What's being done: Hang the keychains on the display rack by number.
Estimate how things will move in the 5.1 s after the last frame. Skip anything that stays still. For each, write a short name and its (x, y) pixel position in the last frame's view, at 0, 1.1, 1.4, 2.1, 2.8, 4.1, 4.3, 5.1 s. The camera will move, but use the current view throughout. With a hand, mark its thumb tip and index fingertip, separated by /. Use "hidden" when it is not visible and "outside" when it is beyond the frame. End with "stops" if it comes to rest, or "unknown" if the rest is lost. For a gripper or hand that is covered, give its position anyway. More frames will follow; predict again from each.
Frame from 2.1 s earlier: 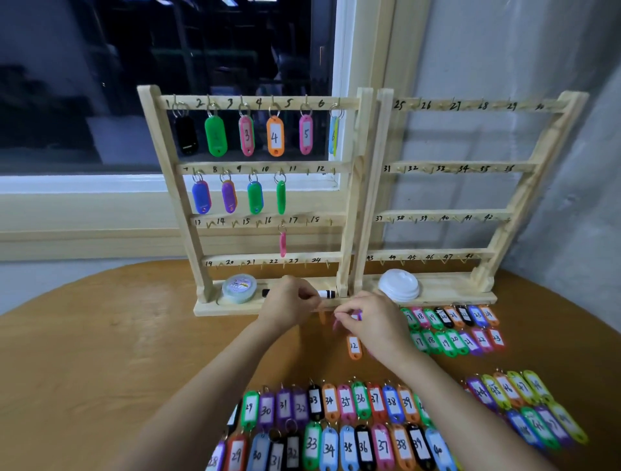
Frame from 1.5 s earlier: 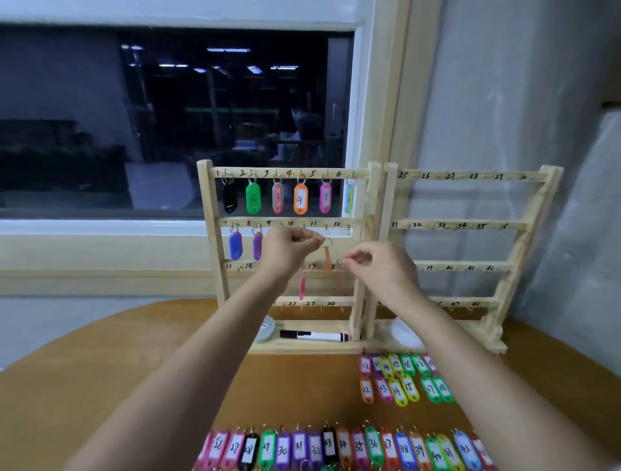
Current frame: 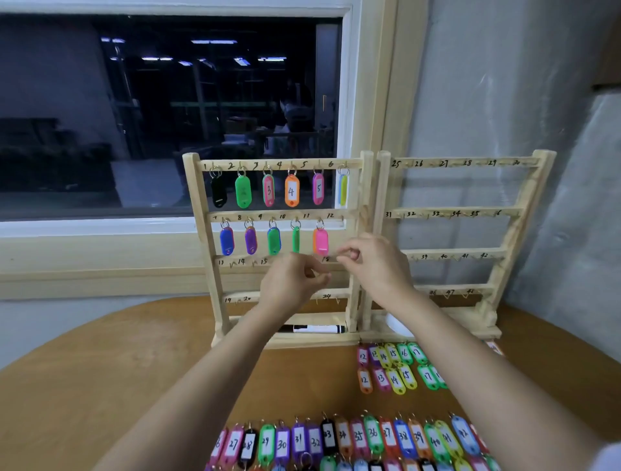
pink keychain number 12: (363, 355) (364, 354) (363, 354) (349, 293) (347, 232) hidden hidden hidden
orange keychain number 12: (365, 380) (365, 380) (368, 379) (365, 295) (355, 248) (340, 238) stops
left hand: (328, 274)/(328, 276) (357, 341)/(362, 338) (358, 343)/(361, 345) (336, 269)/(335, 277) (338, 208)/(338, 215) (366, 333)/(366, 332) (367, 342)/(367, 341) (363, 339)/(364, 341)
right hand: (338, 253)/(337, 249) (361, 361)/(361, 359) (364, 358)/(364, 361) (365, 279)/(363, 282) (354, 223)/(354, 224) (393, 336)/(392, 332) (393, 351)/(391, 347) (376, 362)/(377, 364)

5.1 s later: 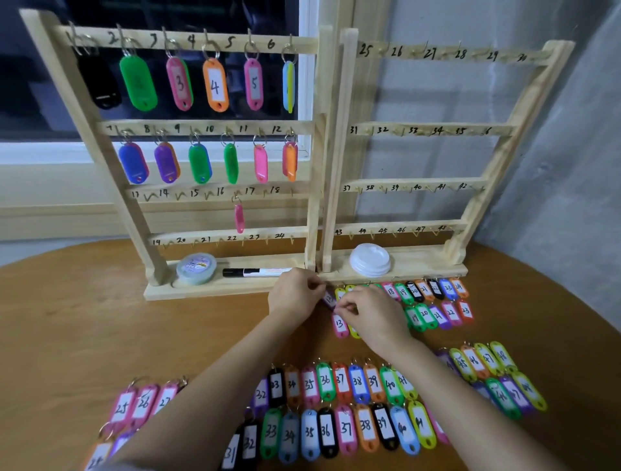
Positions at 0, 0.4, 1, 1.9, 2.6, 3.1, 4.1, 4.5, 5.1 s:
purple keychain number 13: (329, 299) (284, 298) (152, 246) hidden (158, 216) stops
pink keychain number 13: (340, 324) (309, 299) (182, 266) (148, 217) (157, 222) stops
yellow keychain number 14: (341, 294) (341, 294) (341, 294) (341, 294) (341, 294) (341, 294) (341, 302) (312, 294) (193, 240)
yellow keychain number 14: (353, 331) (353, 331) (353, 331) (353, 331) (353, 331) (353, 331) (353, 331) (336, 311) (211, 255)
left hand: (322, 282)/(324, 284) (287, 279)/(292, 285) (144, 221)/(145, 226) (142, 197)/(142, 204) (224, 276)/(225, 277) (316, 293)/(316, 291) (334, 283)/(336, 286) (309, 275)/(310, 279) (189, 214)/(189, 216)
right hand: (334, 306)/(336, 308) (315, 291)/(313, 295) (182, 235)/(182, 241) (142, 178)/(151, 193) (251, 289)/(249, 284) (359, 307)/(357, 303) (352, 307)/(354, 309) (335, 294)/(332, 293) (222, 235)/(221, 235)

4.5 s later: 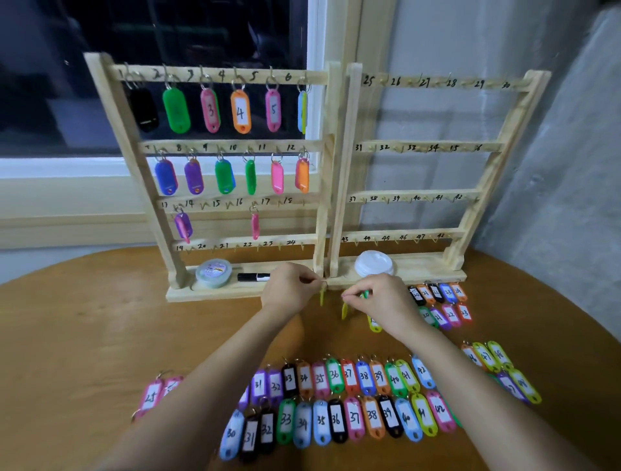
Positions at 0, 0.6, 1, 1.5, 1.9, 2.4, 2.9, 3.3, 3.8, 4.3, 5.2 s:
yellow keychain number 14: (322, 295) (217, 245) (204, 224) (209, 226) hidden hidden hidden hidden hidden hidden hidden
yellow keychain number 14: (344, 310) (234, 258) (208, 238) (209, 225) stops
yellow keychain number 15: (360, 299) (360, 299) (360, 299) (360, 299) (360, 299) (360, 299) (360, 299) (362, 302) (358, 303) (321, 293) (227, 223)
yellow keychain number 15: (375, 323) (375, 323) (375, 323) (375, 323) (375, 323) (375, 323) (375, 323) (375, 323) (375, 323) (339, 300) (233, 229)
left hand: (318, 279)/(319, 283) (214, 222)/(214, 224) (198, 197)/(199, 202) (193, 212)/(196, 214) (229, 252)/(227, 254) (320, 283)/(317, 284) (351, 289)/(354, 285) (355, 291)/(360, 288) (350, 290)/(352, 291) (313, 270)/(315, 274) (224, 199)/(224, 203)
right hand: (343, 295)/(340, 295) (243, 241)/(242, 241) (210, 212)/(211, 216) (208, 196)/(209, 205) (242, 240)/(238, 237) (369, 285)/(366, 283) (380, 299)/(380, 294) (365, 305)/(366, 300) (375, 298)/(373, 301) (345, 280)/(343, 284) (237, 203)/(237, 216)

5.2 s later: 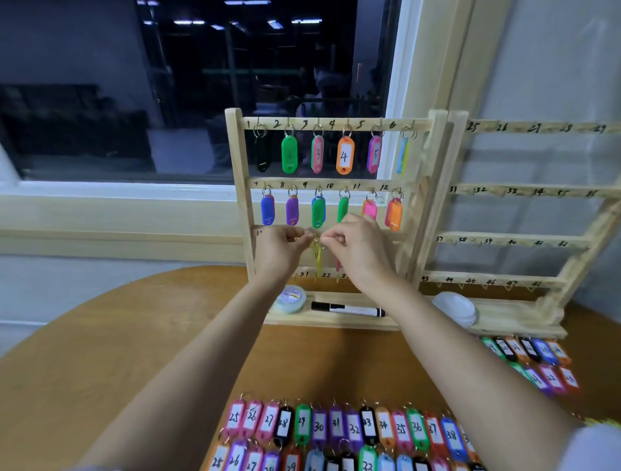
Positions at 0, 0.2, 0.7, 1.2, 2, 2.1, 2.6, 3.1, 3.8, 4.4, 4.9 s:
green keychain number 16: (453, 345) (453, 345) (453, 345) (453, 345) (453, 346) (452, 345) (438, 322) (355, 279) (348, 258) (349, 363) (343, 364)
left hand: (313, 231)/(312, 235) (310, 234)/(310, 237) (316, 268)/(318, 272) (401, 323)/(402, 325) (448, 327)/(448, 327) (446, 327)/(447, 328) (430, 313)/(434, 318) (350, 257)/(347, 273) (338, 243)/(338, 248) (330, 322)/(329, 323) (327, 362)/(332, 356)
right hand: (328, 237)/(327, 248) (325, 228)/(323, 238) (345, 265)/(341, 261) (472, 329)/(467, 324) (463, 332)/(459, 328) (462, 332)/(458, 327) (447, 317)/(444, 317) (366, 260)/(361, 262) (352, 241)/(349, 239) (368, 319)/(364, 317) (340, 358)/(338, 352)

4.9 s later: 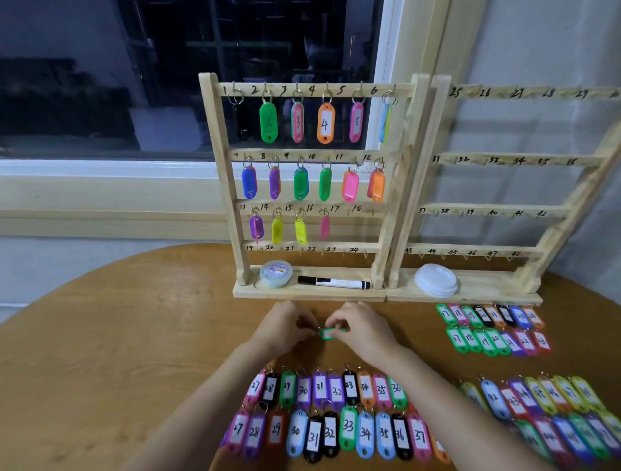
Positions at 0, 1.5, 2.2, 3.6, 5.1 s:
green keychain number 16: (328, 333) (327, 232) stops
green keychain number 17: (446, 314) hidden hidden (447, 317) (349, 228)
green keychain number 17: (457, 340) (457, 340) (457, 340) (457, 340) (360, 229)
left hand: (313, 332)/(317, 327) (321, 213)/(322, 222) (320, 238)/(320, 238) (440, 304)/(443, 302) (342, 205)/(341, 206)
right hand: (324, 328)/(323, 322) (331, 212)/(327, 217) (349, 245)/(345, 242) (456, 322)/(452, 317) (359, 214)/(357, 218)

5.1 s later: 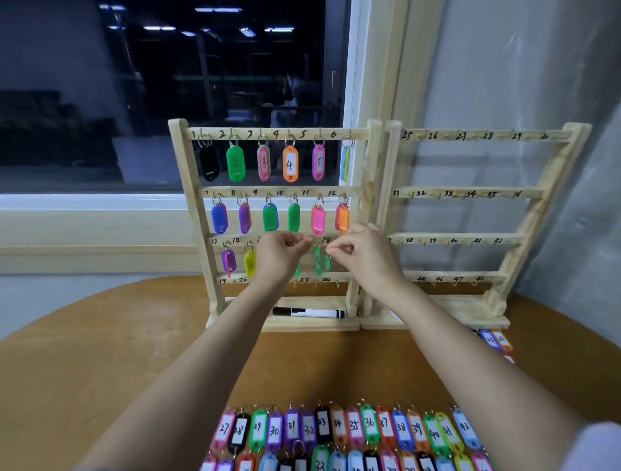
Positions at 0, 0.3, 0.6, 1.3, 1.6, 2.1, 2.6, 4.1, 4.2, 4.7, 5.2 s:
pink keychain number 18: (431, 339) (431, 339) (431, 339) (431, 339) (431, 339) (433, 342) (429, 344) (336, 256) (338, 263) hidden hidden
green keychain number 18: (443, 367) (443, 367) (443, 367) (443, 367) (443, 367) (443, 367) (443, 367) (344, 256) (345, 260) stops
left hand: (311, 238)/(311, 239) (312, 240)/(310, 241) (305, 249)/(306, 249) (389, 323)/(388, 324) (416, 335)/(417, 330) (427, 331)/(430, 327) (419, 332)/(422, 334) (333, 242)/(337, 250) (331, 249)/(333, 254) (376, 301)/(375, 302) (423, 326)/(424, 324)
right hand: (326, 247)/(325, 250) (321, 242)/(319, 249) (322, 236)/(320, 245) (432, 325)/(430, 322) (455, 342)/(452, 338) (441, 353)/(438, 344) (437, 345)/(436, 345) (347, 234)/(345, 243) (347, 236)/(344, 244) (402, 293)/(399, 290) (469, 333)/(467, 329)

